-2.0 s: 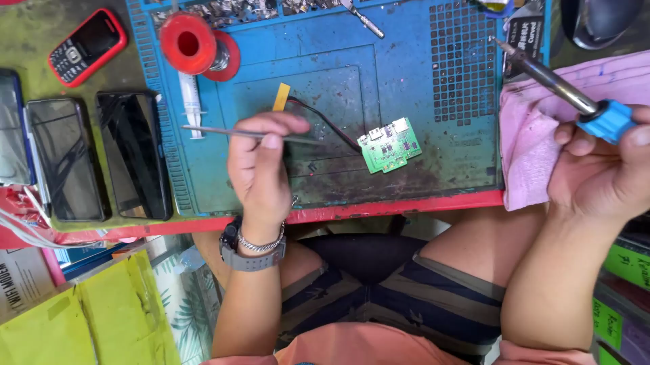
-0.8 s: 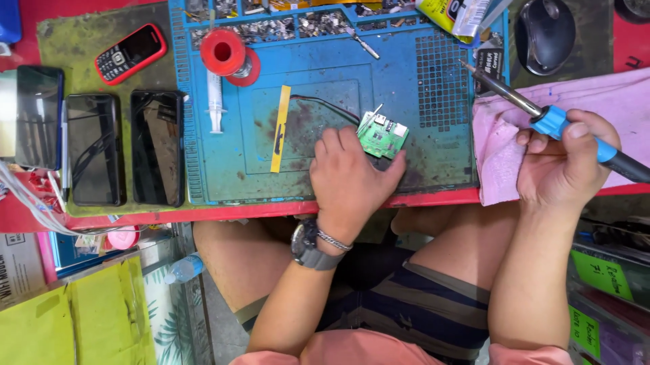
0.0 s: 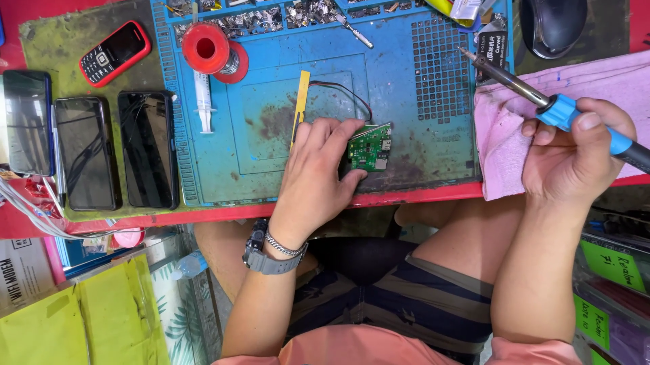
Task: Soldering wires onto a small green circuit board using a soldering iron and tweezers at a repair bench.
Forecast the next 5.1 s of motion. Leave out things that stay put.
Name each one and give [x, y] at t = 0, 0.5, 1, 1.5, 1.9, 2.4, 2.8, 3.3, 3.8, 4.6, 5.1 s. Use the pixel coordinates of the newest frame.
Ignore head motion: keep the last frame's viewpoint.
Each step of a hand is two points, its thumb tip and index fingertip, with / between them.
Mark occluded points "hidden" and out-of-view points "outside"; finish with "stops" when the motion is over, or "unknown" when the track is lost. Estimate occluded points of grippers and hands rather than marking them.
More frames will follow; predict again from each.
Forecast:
blue-handled soldering iron: [561, 112] [561, 111] [560, 114] [554, 112] [553, 113] [556, 113] [558, 115] [561, 115] [564, 113] [649, 104] outside
green circuit board with wired yellow strip: [370, 148] [369, 148] [371, 160] [319, 152] [314, 150] [300, 80] [336, 152] stops
metal tweezers: [366, 132] [366, 133] [351, 145] [307, 124] [302, 121] [324, 135] [340, 145] [294, 143] [245, 179] [290, 165] [298, 165]
left hand: [361, 174]/[360, 123] [361, 174]/[361, 125] [368, 185]/[359, 131] [302, 182]/[335, 147] [286, 173]/[327, 144] [293, 132]/[270, 19] [316, 169]/[343, 134] [288, 145]/[307, 140] [263, 173]/[265, 167] [316, 155]/[322, 149] [321, 161]/[325, 152]
right hand: [583, 115]/[585, 109] [582, 115]/[586, 108] [582, 116]/[582, 110] [582, 120]/[578, 113] [582, 120]/[579, 113] [583, 118]/[582, 114] [586, 121]/[582, 114] [595, 130]/[569, 125] [595, 130]/[572, 122] outside outside

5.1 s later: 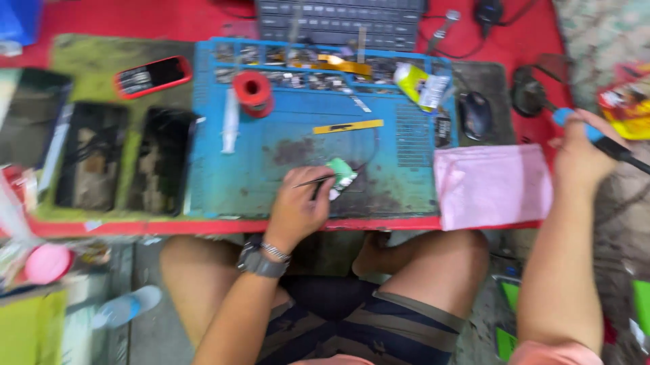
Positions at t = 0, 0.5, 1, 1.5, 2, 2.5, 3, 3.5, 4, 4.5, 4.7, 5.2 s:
blue-handled soldering iron: [577, 125] [530, 124] [472, 169] [467, 171] [469, 172] [472, 172] [475, 171] [474, 171] [477, 174] [483, 186] [488, 188] [422, 235]
metal tweezers: [313, 181] [294, 171] [257, 184] stops
red solder spool: [253, 92] [253, 92] [253, 92] [275, 98] [288, 141] [274, 124] stops
left hand: [329, 182]/[333, 176] [313, 179]/[318, 179] [266, 165]/[255, 153] [275, 90]/[278, 90] [294, 110]/[301, 115] [279, 165]/[283, 162] [296, 28]/[304, 30] [318, 128]/[337, 125] [354, 176]/[343, 179] [333, 166]/[330, 166] [334, 163]/[335, 164] [320, 176]/[322, 170]
right hand: [574, 115]/[577, 110] [542, 162]/[533, 150] [483, 172]/[480, 170] [480, 171]/[480, 169] [481, 172]/[479, 169] [484, 172]/[481, 170] [486, 172]/[482, 170] [487, 172]/[484, 171] [492, 177]/[490, 176] [513, 207]/[489, 194] [517, 214]/[496, 205] [431, 243]/[439, 239]

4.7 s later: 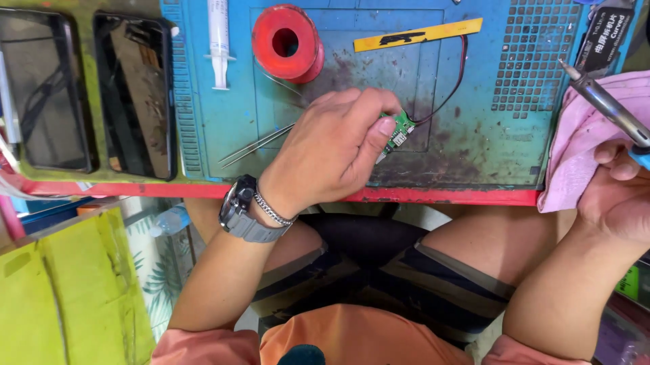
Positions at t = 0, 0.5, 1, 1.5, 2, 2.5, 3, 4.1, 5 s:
blue-handled soldering iron: [635, 137] [508, 225] [495, 226] [491, 224] stops
green circuit board with wired yellow strip: [397, 131] [392, 118] stops
left hand: [386, 125]/[388, 122] [361, 138]/[364, 131] [357, 129]/[371, 128] [369, 122]/[376, 125] stops
right hand: outside/[637, 165] [522, 244]/[536, 237] [508, 241]/[517, 239] [503, 241]/[515, 238] [501, 240]/[513, 234] [496, 237]/[509, 233] [498, 237]/[510, 233] [496, 237]/[509, 233] [502, 239]/[514, 234]

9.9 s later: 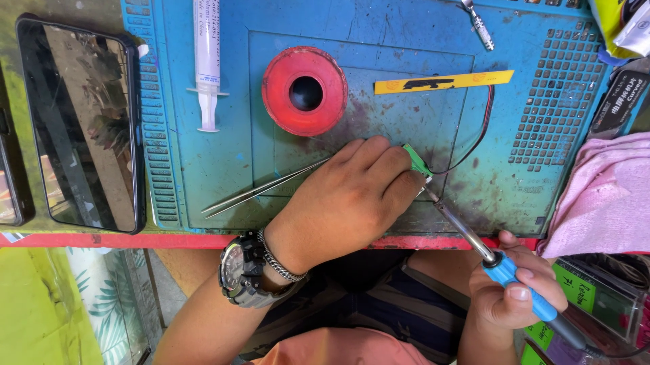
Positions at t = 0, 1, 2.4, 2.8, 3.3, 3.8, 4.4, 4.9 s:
blue-handled soldering iron: [500, 268] [498, 268] [498, 267] [499, 268] [507, 269] [530, 270] stops
green circuit board with wired yellow strip: [418, 163] [416, 164] [416, 165] [416, 165] [413, 162] [415, 185] [409, 178] [405, 173]
left hand: [406, 180]/[409, 183] [403, 176]/[402, 186] [403, 181]/[404, 187] [406, 181]/[405, 187] [408, 182]/[411, 180] [410, 205]/[414, 159] [419, 196]/[409, 141] [415, 192]/[408, 141]
right hand: [522, 288]/[530, 278] [519, 289]/[528, 280] [519, 288]/[528, 280] [519, 288]/[528, 280] [530, 290]/[537, 280] [553, 290]/[552, 279] stops

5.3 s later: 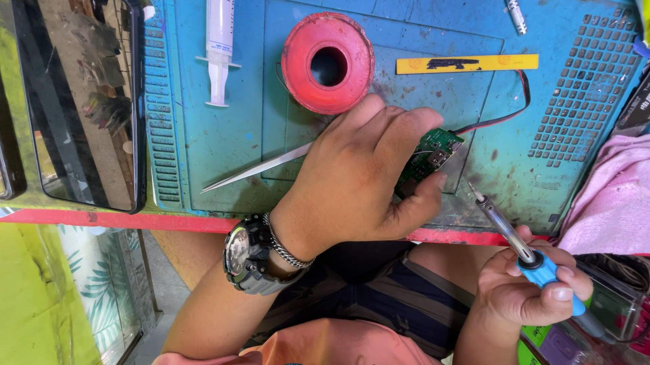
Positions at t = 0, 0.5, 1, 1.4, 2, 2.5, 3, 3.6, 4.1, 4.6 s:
blue-handled soldering iron: [537, 268] [537, 268] [528, 267] [527, 264] [538, 263] [552, 256] [544, 254] [539, 253] [534, 252] [542, 253]
green circuit board with wired yellow strip: [429, 158] [430, 159] [435, 173] [443, 164] [428, 179] [414, 181] [413, 185] stops
left hand: [440, 176]/[434, 122] [440, 178]/[436, 124] [443, 200]/[431, 154] [420, 172]/[426, 164] [398, 158]/[414, 158] [393, 159]/[395, 168] [394, 162]/[396, 169] stops
right hand: [564, 290]/[560, 276] [562, 291]/[559, 277] [554, 289]/[554, 278] [550, 286]/[552, 276] [562, 283]/[564, 274] [577, 272]/[582, 263] [571, 272]/[575, 261] [564, 271]/[572, 261] [561, 270]/[567, 258] [572, 274]/[571, 259]

